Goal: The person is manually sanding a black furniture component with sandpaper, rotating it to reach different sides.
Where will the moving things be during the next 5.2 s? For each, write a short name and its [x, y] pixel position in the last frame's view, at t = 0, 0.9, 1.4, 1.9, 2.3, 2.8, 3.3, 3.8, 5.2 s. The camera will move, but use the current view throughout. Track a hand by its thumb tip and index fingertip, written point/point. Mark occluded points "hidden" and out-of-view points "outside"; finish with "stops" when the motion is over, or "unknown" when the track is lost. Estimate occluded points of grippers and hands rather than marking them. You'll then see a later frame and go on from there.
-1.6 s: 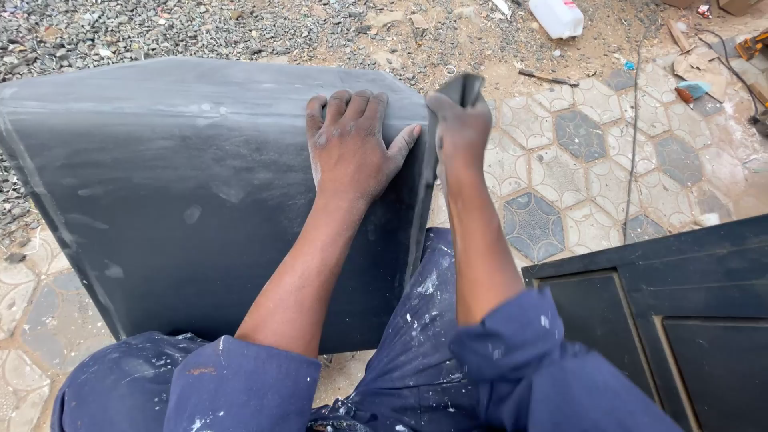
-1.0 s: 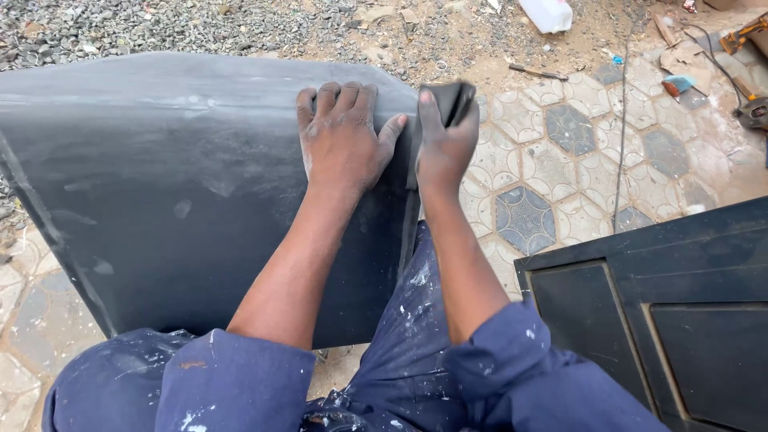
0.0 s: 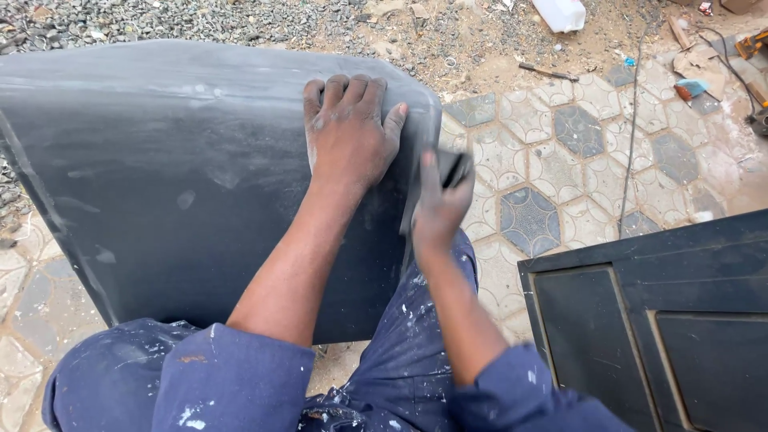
black furniture component: [218, 178] [219, 175] [219, 175] [222, 180] [223, 186] [225, 187] [214, 155] [226, 177] [242, 164]
folded sandpaper sheet: [446, 169] [456, 108] [458, 96] [459, 86] [459, 114] [436, 187] [449, 94] [452, 119] [463, 61]
left hand: [402, 107]/[379, 87] [401, 110]/[376, 82] [399, 105]/[377, 88] [410, 116]/[377, 83] [409, 114]/[383, 78] [412, 116]/[382, 79] [412, 113]/[383, 77] [421, 123]/[392, 83] [422, 69]/[393, 42]
right hand: [429, 156]/[459, 147] [434, 96]/[449, 91] [432, 86]/[451, 89] [440, 78]/[448, 83] [440, 100]/[456, 99] [422, 175]/[445, 166] [428, 83]/[448, 87] [431, 109]/[448, 111] [446, 54]/[458, 50]

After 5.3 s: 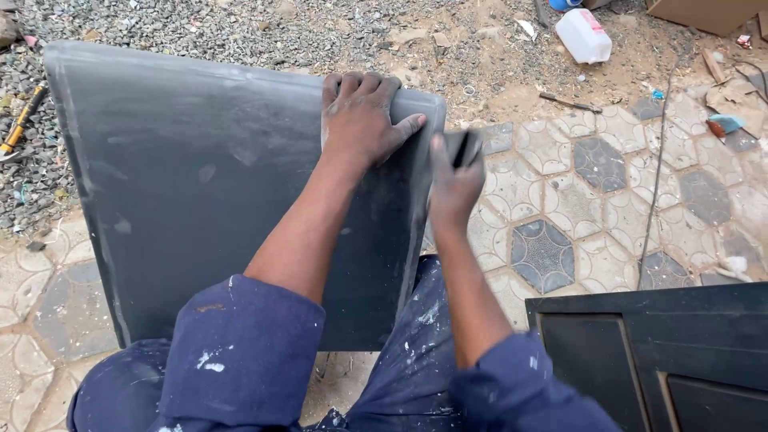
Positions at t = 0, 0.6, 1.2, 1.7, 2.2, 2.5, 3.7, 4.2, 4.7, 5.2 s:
black furniture component: [244, 198] [240, 196] [241, 192] [244, 194] [244, 190] [263, 187] [276, 218] [290, 225] [286, 212] [298, 211]
folded sandpaper sheet: [458, 149] [450, 187] [466, 94] [455, 133] [425, 213] [425, 194] [407, 241] [404, 273] [391, 279] [477, 278]
left hand: [423, 117]/[397, 90] [423, 119]/[396, 86] [422, 113]/[397, 85] [405, 100]/[396, 94] [408, 107]/[393, 70] [390, 194]/[368, 144] [318, 313]/[279, 274] [285, 315]/[249, 288] [248, 312]/[217, 324] [231, 327]/[225, 338]
right hand: [439, 138]/[449, 144] [434, 175]/[440, 176] [438, 90]/[450, 87] [427, 124]/[447, 131] [404, 208]/[426, 193] [398, 187]/[416, 177] [382, 233]/[410, 225] [378, 264]/[409, 256] [368, 280]/[414, 267] [499, 292]/[502, 284]

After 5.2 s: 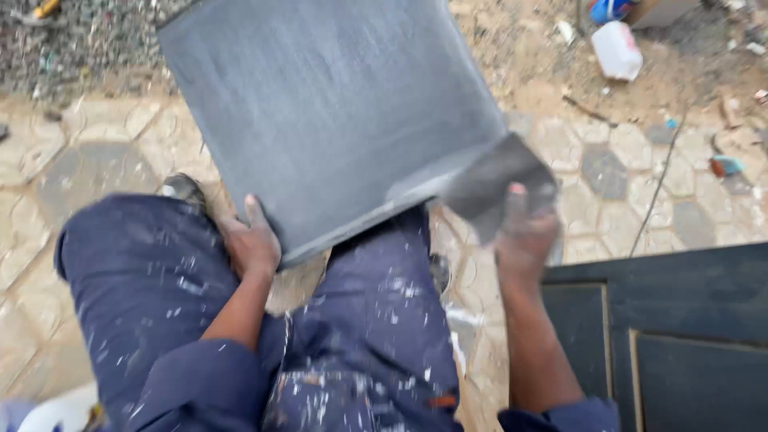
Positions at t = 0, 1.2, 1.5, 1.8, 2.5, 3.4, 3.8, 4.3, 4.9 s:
black furniture component: [332, 106] [346, 92] [343, 89] [346, 97] [345, 103] [354, 100] [356, 96] [362, 97] [366, 103]
folded sandpaper sheet: [494, 186] [401, 207] [487, 163] [439, 187] [557, 101] [410, 203] [408, 203] [456, 179] [449, 192]
left hand: [248, 197]/[237, 214] [280, 171]/[276, 196] [274, 172]/[274, 200] [276, 173]/[277, 201] [275, 174]/[275, 202] [281, 168]/[280, 196] [283, 164]/[279, 193] [279, 160]/[277, 189] [285, 157]/[284, 187]
right hand: [515, 194]/[515, 199] [395, 242]/[384, 229] [502, 145]/[506, 139] [428, 166]/[449, 171] [557, 113]/[563, 104] [378, 227]/[370, 208] [365, 229]/[367, 209] [438, 197]/[438, 195] [414, 199]/[416, 198]

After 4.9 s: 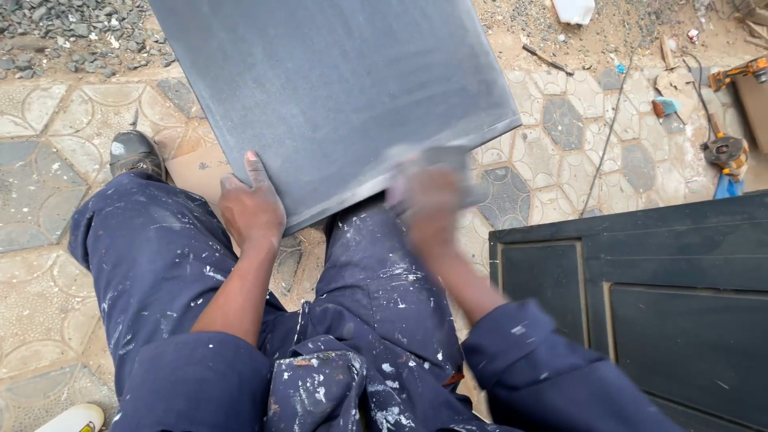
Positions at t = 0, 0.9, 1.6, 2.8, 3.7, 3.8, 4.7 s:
black furniture component: [334, 82] [327, 62] [333, 76] [348, 91] [341, 88] [344, 90] [349, 78]
folded sandpaper sheet: [434, 174] [374, 183] [398, 187] [463, 151] [494, 121] [456, 151] [481, 152]
left hand: [248, 156]/[251, 188] [244, 154]/[247, 186] [241, 157]/[245, 186] [242, 157]/[247, 186] [240, 153]/[246, 181] [242, 151]/[245, 180] [254, 142]/[255, 171]
right hand: [397, 185]/[400, 184] [356, 227]/[346, 206] [391, 211]/[371, 194] [442, 152]/[460, 150] [509, 126]/[505, 118] [453, 163]/[445, 159] [467, 182]/[452, 145]

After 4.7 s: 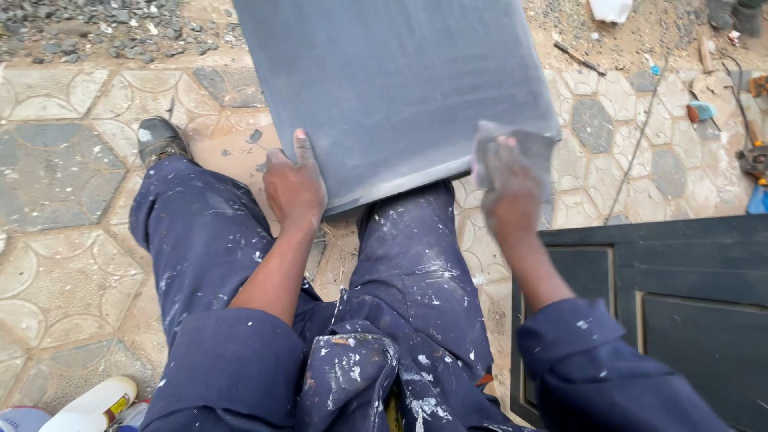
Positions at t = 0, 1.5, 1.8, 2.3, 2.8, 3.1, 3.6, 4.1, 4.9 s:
black furniture component: [396, 74] [414, 46] [407, 43] [415, 12] [226, 21] [191, 50] [234, 75] [267, 101] [229, 99]
folded sandpaper sheet: [518, 154] [490, 139] [488, 130] [520, 73] [398, 58] [370, 90] [381, 132] [386, 149] [352, 166]
left hand: [300, 134]/[296, 163] [347, 104]/[334, 126] [321, 59]/[322, 48] outside [103, 61]/[80, 32] [74, 115]/[44, 84] [127, 142]/[103, 110] [195, 232]/[198, 221] [91, 201]/[108, 199]
right hand: [502, 183]/[489, 145] [514, 130]/[513, 128] [517, 137]/[512, 142] [552, 64]/[537, 64] [422, 45]/[415, 44] [391, 69]/[389, 67] [404, 110]/[393, 113] [409, 135]/[396, 137] [379, 159]/[371, 164]

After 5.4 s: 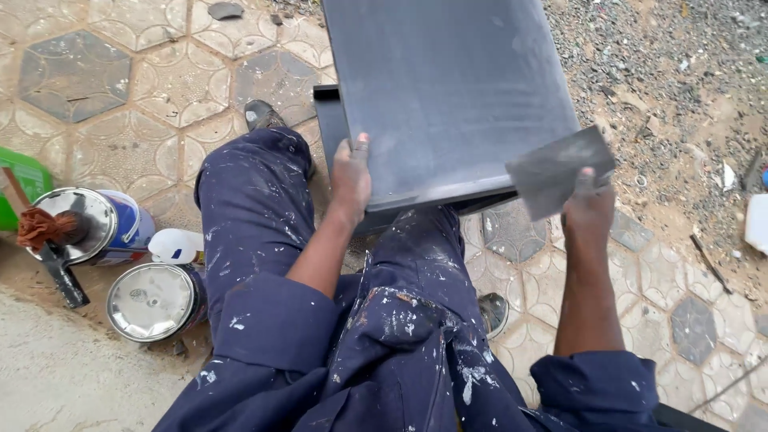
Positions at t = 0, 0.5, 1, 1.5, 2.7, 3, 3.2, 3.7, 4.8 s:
black furniture component: [450, 90] [439, 95] [441, 102] [438, 102] [442, 104] [437, 108] [438, 109] [429, 101] [432, 97]
folded sandpaper sheet: [559, 170] [419, 219] [518, 202] [473, 198] [400, 208] [508, 184] [463, 172] [446, 182] [385, 184]
left hand: [363, 134]/[365, 139] [341, 135]/[348, 139] [345, 133]/[351, 139] [342, 135]/[350, 152] [329, 139]/[342, 157] [315, 158]/[347, 173] [333, 158]/[355, 170] [333, 160]/[346, 166] [350, 166]/[360, 176]
right hand: [577, 161]/[577, 164] [410, 251]/[402, 222] [509, 231]/[503, 184] [459, 229]/[458, 194] [389, 246]/[369, 198] [521, 185]/[512, 160] [454, 190]/[461, 162] [432, 199]/[441, 177] [372, 201]/[377, 179]

